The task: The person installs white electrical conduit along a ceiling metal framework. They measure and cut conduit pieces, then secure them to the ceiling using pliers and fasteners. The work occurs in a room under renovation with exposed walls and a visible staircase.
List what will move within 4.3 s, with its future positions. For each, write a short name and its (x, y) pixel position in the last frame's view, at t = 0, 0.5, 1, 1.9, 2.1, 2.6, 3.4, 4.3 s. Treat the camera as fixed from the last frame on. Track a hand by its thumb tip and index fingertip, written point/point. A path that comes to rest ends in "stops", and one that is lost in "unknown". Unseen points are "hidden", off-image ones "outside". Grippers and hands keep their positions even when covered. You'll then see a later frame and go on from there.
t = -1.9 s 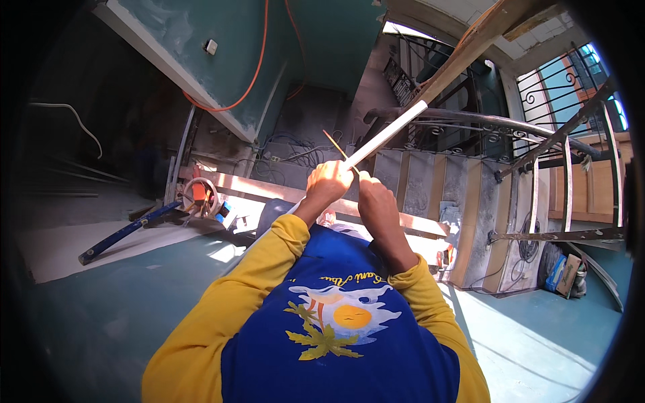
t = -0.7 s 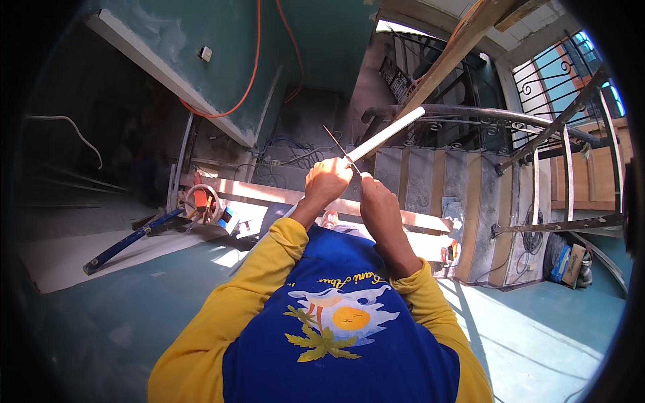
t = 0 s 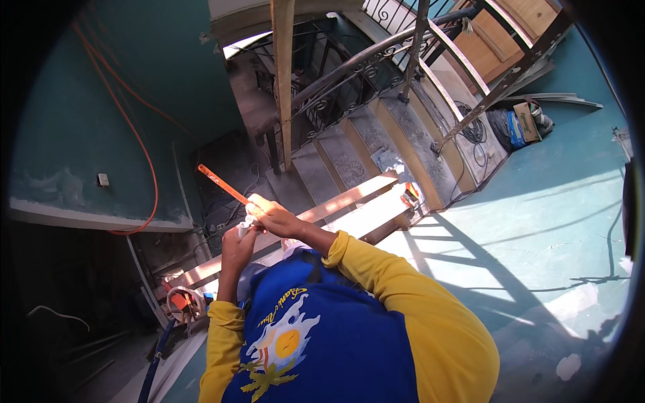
long white conduit pipe: (242, 230) (192, 302) (188, 316) (213, 290) (219, 314) (220, 320) (198, 314) (206, 212)
short white conduit piece: (252, 217) (339, 209) (504, 139) hidden hidden hidden hidden hidden
orange hacksaw blade: (224, 185) (277, 190) (487, 151) (251, 206) (203, 257) (187, 310) hidden hidden
left hand: (251, 230)/(252, 234) (254, 241)/(245, 242) (224, 239)/(219, 242) (174, 300)/(174, 292) (205, 345)/(207, 340) (231, 354)/(233, 351) (189, 338)/(194, 332) (166, 258)/(159, 251)
right hand: (250, 207)/(251, 210) (295, 209)/(300, 205) (491, 171)/(493, 174) (273, 203)/(267, 198) (215, 249)/(215, 248) (180, 307)/(181, 305) (209, 310)/(207, 305) (226, 217)/(231, 211)

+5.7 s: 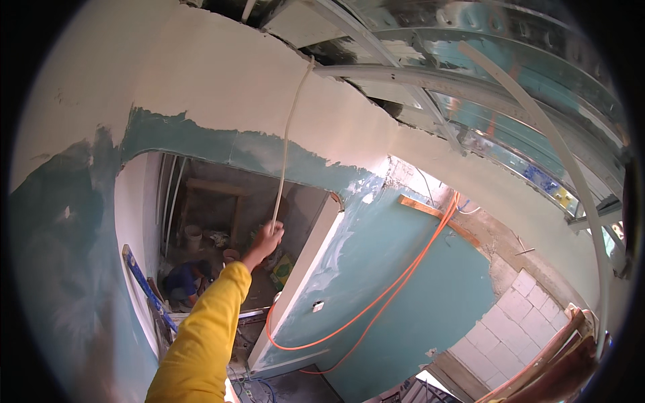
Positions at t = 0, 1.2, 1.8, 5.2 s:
long white conduit pipe: (569, 161) (553, 100) (516, 61) hidden
white electrical cable: (285, 151) (310, 187) (316, 220) (272, 105)
left hand: (283, 229)/(281, 228) (234, 352)/(230, 345) (288, 375)/(298, 377) (344, 45)/(349, 43)
right hand: (593, 338)/(592, 329) (578, 102)/(562, 97) (598, 114)/(606, 111) unknown

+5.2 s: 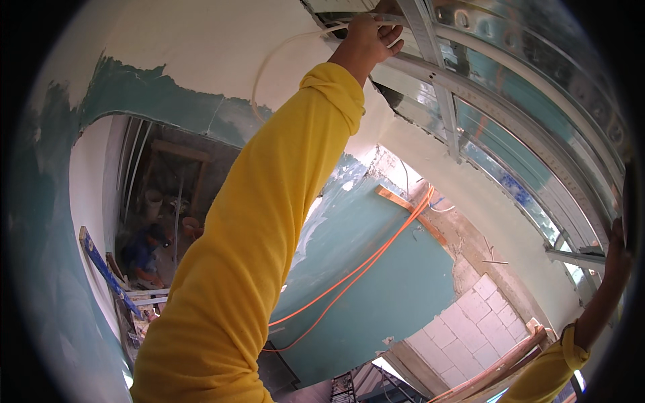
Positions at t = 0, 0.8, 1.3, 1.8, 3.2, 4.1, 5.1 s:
long white conduit pipe: hidden (540, 92) (545, 97) (540, 84) (536, 89) (542, 86) (567, 113)
white electrical cable: (261, 69) (257, 64) (262, 56) (254, 50) (277, 44) (283, 43) (293, 33)
left hand: (373, 19)/(379, 19) (366, 26)/(374, 23) (387, 25)/(396, 23) (336, 12)/(349, 9) (372, 14)/(387, 17) (323, 8)/(345, 10) (332, 11)/(347, 14)

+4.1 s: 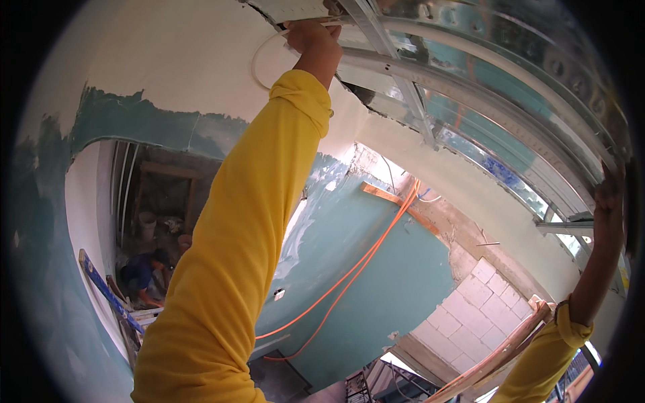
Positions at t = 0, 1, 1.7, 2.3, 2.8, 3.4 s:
long white conduit pipe: (509, 65) (532, 86) (519, 78) (523, 80) (522, 77) (528, 81)
white electrical cable: (254, 58) (263, 48) (280, 51) (281, 44) (291, 46) (280, 47)
left hand: (287, 22)/(308, 21) (297, 23)/(313, 24) (328, 22)/(339, 24) (311, 21)/(323, 22) (334, 17)/(345, 14) (309, 19)/(318, 18)
right hand: (618, 174)/(613, 160) (619, 169)/(612, 158) (611, 161)/(610, 152) (607, 164)/(613, 159) (600, 161)/(612, 157) (620, 166)/(608, 156)

